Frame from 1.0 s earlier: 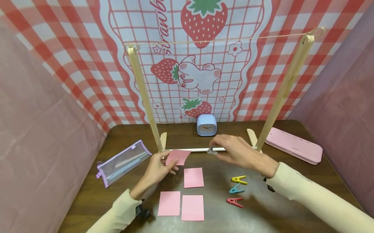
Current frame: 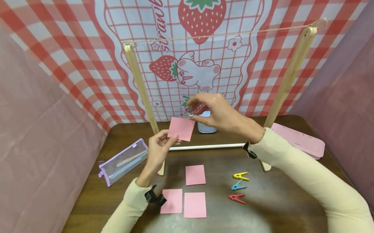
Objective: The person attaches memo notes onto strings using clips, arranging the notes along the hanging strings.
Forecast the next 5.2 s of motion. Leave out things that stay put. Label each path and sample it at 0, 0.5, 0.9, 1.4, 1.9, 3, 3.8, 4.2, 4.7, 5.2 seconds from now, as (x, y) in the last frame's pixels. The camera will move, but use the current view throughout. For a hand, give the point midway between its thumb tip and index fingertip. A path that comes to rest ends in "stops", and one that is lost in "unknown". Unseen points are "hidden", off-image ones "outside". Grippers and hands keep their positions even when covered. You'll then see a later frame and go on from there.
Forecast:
pink memo note: (181, 129) (179, 114) (175, 96) (171, 84) (167, 78) (161, 74) (160, 73) (161, 70) (160, 67) (160, 67)
gray clip: (191, 112) (178, 80) (170, 53) (166, 33) (162, 35) (158, 50) (157, 49) (158, 45) stops
left hand: (177, 134) (175, 119) (171, 105) (165, 93) (162, 89) (158, 85) (157, 85) (157, 84) (163, 90) (180, 111)
right hand: (188, 113) (174, 78) (166, 50) (163, 25) (156, 25) (152, 42) (151, 42) (152, 32) (175, 39) (197, 87)

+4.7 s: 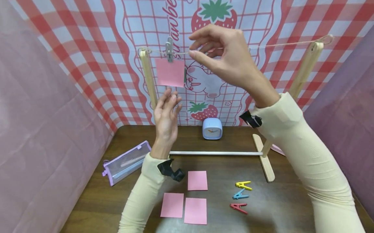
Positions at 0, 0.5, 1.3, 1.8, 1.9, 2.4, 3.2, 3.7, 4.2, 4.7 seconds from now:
pink memo note: (198, 181) (198, 181) (198, 181) (198, 181) (198, 181) (198, 181) (198, 179) (199, 179) (199, 179) (198, 171)
yellow clip: (243, 185) (243, 185) (243, 185) (243, 185) (243, 185) (243, 185) (243, 182) (242, 176) (239, 172) (235, 167)
left hand: (173, 94) (187, 115) (192, 157) (193, 173) (194, 174) (195, 177) stops
right hand: (189, 48) (206, 93) (235, 142) (242, 165) (242, 168) (244, 180) (245, 182) (245, 177) (241, 173) (237, 167)

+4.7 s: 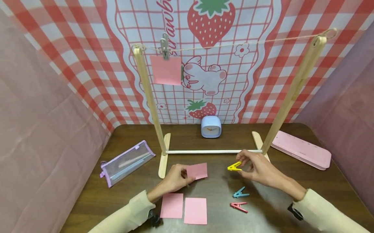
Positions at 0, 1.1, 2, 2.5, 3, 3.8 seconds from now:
pink memo note: (197, 172) (201, 151) (204, 133) (204, 117) (203, 105) (198, 85)
yellow clip: (235, 167) (221, 144) (216, 116) (212, 87) (214, 66) (211, 39)
left hand: (194, 177) (194, 155) (196, 138) (196, 125) (195, 114) (190, 97)
right hand: (237, 166) (222, 146) (216, 114) (212, 85) (214, 62) (213, 30)

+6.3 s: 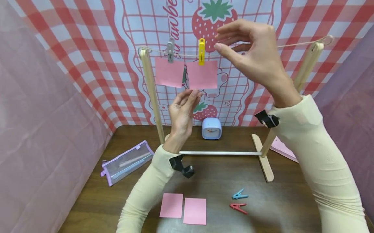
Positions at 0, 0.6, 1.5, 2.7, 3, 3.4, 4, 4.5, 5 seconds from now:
light blue clip: (240, 195) (240, 195) (240, 195) (240, 195) (240, 195) (240, 195) (239, 194) (237, 191) (237, 186)
left hand: (193, 92) (196, 106) (198, 131) (197, 187) (196, 199) (196, 204) (195, 207) (194, 209) (197, 210)
right hand: (217, 40) (229, 74) (239, 123) (241, 166) (241, 176) (239, 186) (239, 190) (240, 191) (239, 187)

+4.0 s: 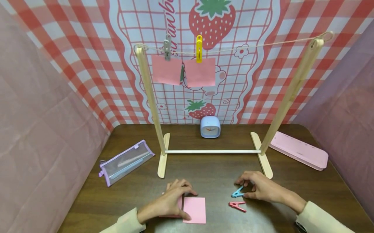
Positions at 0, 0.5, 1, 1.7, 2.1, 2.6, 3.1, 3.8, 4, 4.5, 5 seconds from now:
pink memo note: (195, 210) (194, 210) (196, 212) (203, 208) (199, 195) (196, 182) (200, 172) (207, 163) (210, 160) (220, 145) (224, 124)
light blue clip: (238, 193) (236, 190) (236, 185) (236, 179) (236, 175) (236, 163) (237, 151) (241, 128) (242, 121) (244, 102) (251, 77)
left hand: (194, 206) (193, 208) (196, 209) (202, 198) (196, 188) (193, 180) (194, 171) (199, 164) (203, 160) (210, 148) (216, 130)
right hand: (238, 189) (239, 190) (238, 186) (237, 180) (238, 175) (238, 163) (239, 152) (242, 128) (243, 123) (245, 103) (253, 76)

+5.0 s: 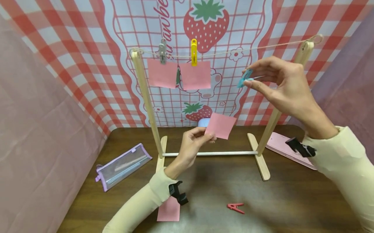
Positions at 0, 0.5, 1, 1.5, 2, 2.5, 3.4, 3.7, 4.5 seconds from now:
pink memo note: (220, 126) (222, 103) (225, 87) (226, 81) (227, 77) (228, 78) (227, 75) stops
light blue clip: (245, 79) (243, 58) (240, 48) (235, 45) (231, 52) stops
left hand: (212, 132) (216, 112) (219, 97) (218, 93) (220, 90) (219, 90) (222, 95) (221, 103) (214, 138)
right hand: (247, 79) (245, 54) (242, 39) (235, 35) (229, 43) (227, 47) (251, 40) (258, 54) (247, 104)

